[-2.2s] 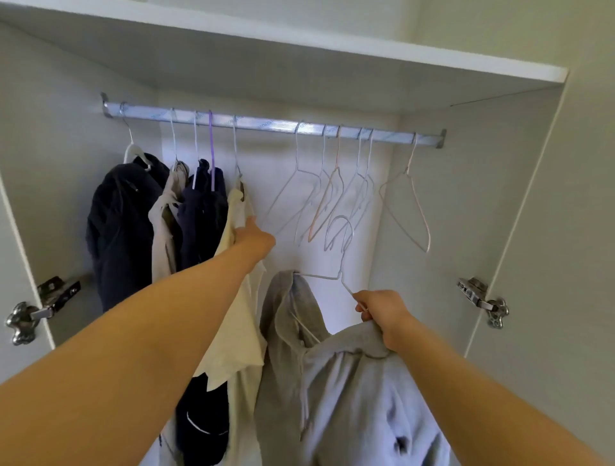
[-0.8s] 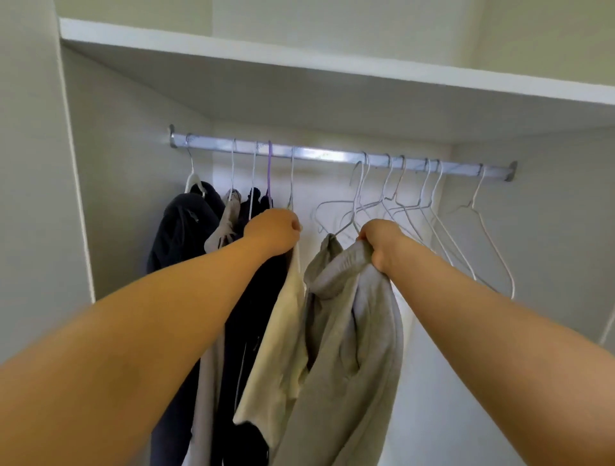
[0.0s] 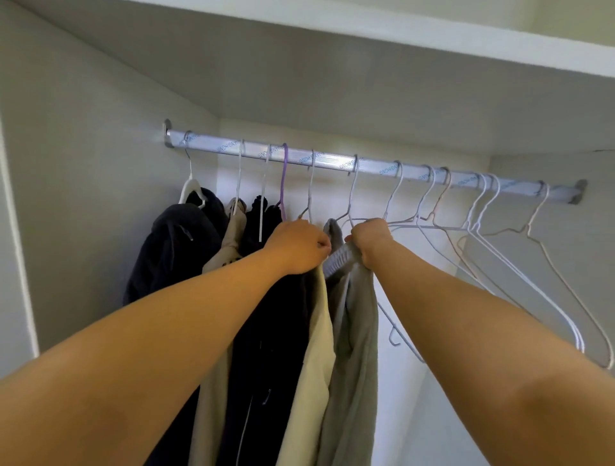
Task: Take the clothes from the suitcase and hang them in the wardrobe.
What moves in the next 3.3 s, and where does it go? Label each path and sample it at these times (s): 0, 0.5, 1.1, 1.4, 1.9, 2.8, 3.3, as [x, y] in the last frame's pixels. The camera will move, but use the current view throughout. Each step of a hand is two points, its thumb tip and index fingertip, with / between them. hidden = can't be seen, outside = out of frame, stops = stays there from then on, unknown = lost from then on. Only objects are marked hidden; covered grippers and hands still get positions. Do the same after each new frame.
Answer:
gray sweatpants on a hanger: [352, 346] [333, 385] [349, 368] [349, 368] hidden hidden hidden
left hand: [327, 242]/[329, 250] [319, 291]/[320, 281] outside unknown
right hand: [349, 230]/[352, 227] [360, 285]/[362, 277] outside unknown

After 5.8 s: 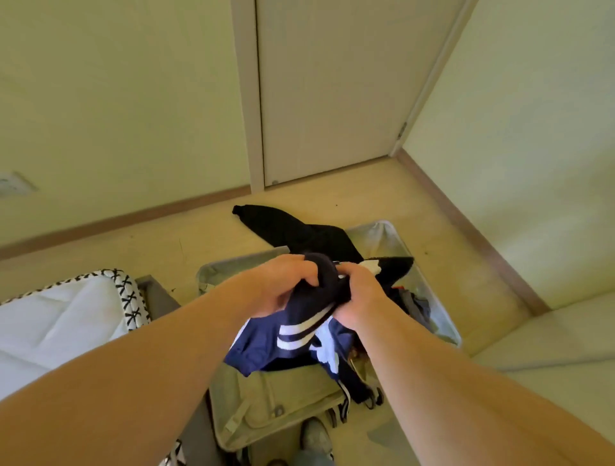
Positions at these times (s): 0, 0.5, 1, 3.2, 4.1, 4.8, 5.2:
white and navy zip jacket: [298, 327] [368, 331] [443, 388] hidden hidden outside outside
left hand: [313, 284]/[327, 277] [325, 231]/[344, 199] unknown
right hand: [326, 267]/[326, 271] [472, 281]/[498, 270] unknown

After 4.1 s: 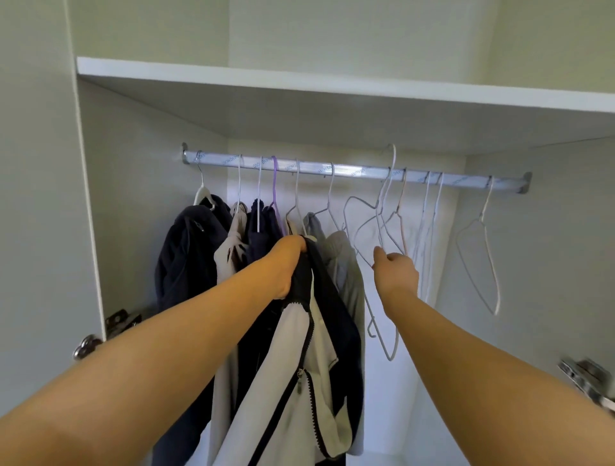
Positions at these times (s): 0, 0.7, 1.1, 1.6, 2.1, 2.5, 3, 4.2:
white and navy zip jacket: [298, 370] outside outside outside outside outside outside outside
white wire hanger: [375, 264] [482, 464] outside outside outside outside [387, 390] outside
left hand: [313, 256]/[318, 266] [258, 371]/[260, 371] [144, 377]/[150, 379] [86, 368]/[114, 354] outside outside [280, 338]/[277, 329] [162, 427]/outside
right hand: [382, 251]/[375, 275] [504, 417]/outside [489, 416]/outside outside [394, 449]/outside [442, 418]/outside outside [437, 453]/[433, 460]

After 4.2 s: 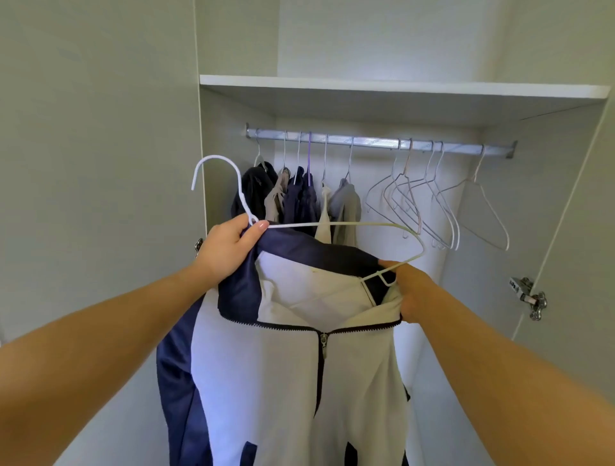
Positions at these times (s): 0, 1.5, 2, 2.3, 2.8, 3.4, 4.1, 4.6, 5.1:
white and navy zip jacket: [298, 360] [308, 369] [302, 367] [302, 379] [308, 379] [312, 376] [288, 384] [293, 373] [317, 376]
white wire hanger: [288, 250] [291, 273] [282, 271] [315, 282] [313, 273] [297, 270] [322, 276] [289, 253] [347, 253]
left hand: [263, 220]/[252, 240] [272, 248]/[255, 284] [272, 242]/[247, 267] [315, 264]/[292, 280] [313, 263]/[295, 267] [281, 262]/[271, 267] [296, 270]/[286, 272] [271, 253]/[265, 266] [287, 254]/[277, 262]
right hand: [371, 261]/[373, 273] [398, 279]/[398, 293] [409, 263]/[418, 271] [339, 245]/[345, 257] [328, 276]/[342, 290] [338, 274]/[355, 290] [403, 219]/[399, 233] [368, 263]/[370, 279] [402, 272]/[407, 288]

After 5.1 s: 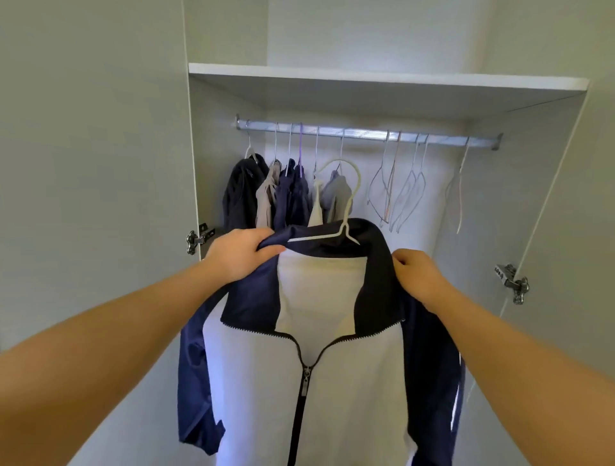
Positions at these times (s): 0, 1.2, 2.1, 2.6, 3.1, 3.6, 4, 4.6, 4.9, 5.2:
gray sweatpants on a hanger: [336, 200] [336, 200] [324, 213] [329, 212] [317, 241] [328, 239] [326, 250] hidden hidden hidden
white and navy zip jacket: [312, 360] [391, 323] [356, 218] [353, 224] [337, 246] [345, 261] [347, 265] [347, 265] hidden hidden
white wire hanger: [341, 240] [379, 229] [356, 144] [354, 159] [357, 165] [357, 165] hidden hidden hidden hidden
left hand: [281, 243]/[272, 251] [328, 234]/[336, 234] [340, 184]/[341, 184] [347, 186]/[345, 188] [334, 200]/[335, 187] [322, 292]/[324, 273] [253, 394]/[254, 373] outside outside outside
right hand: [394, 259]/[399, 274] [389, 243]/[379, 255] [362, 154]/[359, 164] [355, 175]/[353, 182] [341, 205]/[345, 206] [338, 293]/[336, 297] [278, 399]/[276, 402] outside outside outside

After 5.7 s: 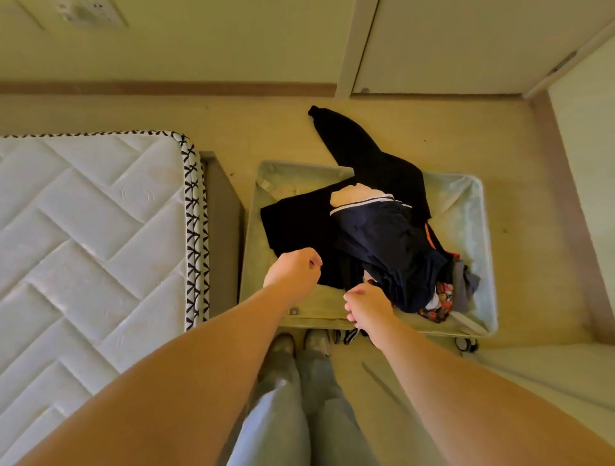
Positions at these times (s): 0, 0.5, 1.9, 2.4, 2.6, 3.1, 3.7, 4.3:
navy track pants with white stripes: [389, 250] [389, 250] [348, 260] [325, 274] [321, 277] [348, 290] [483, 408] outside
left hand: [310, 258]/[321, 259] [321, 245]/[328, 246] [328, 266]/[332, 270] [306, 271]/[303, 268] [316, 274]/[310, 244] [346, 253]/[349, 250] outside unknown
right hand: [349, 294]/[341, 298] [361, 274]/[355, 274] [360, 261]/[367, 266] [334, 269]/[335, 263] [323, 277]/[319, 270] [361, 291]/[371, 296] outside unknown

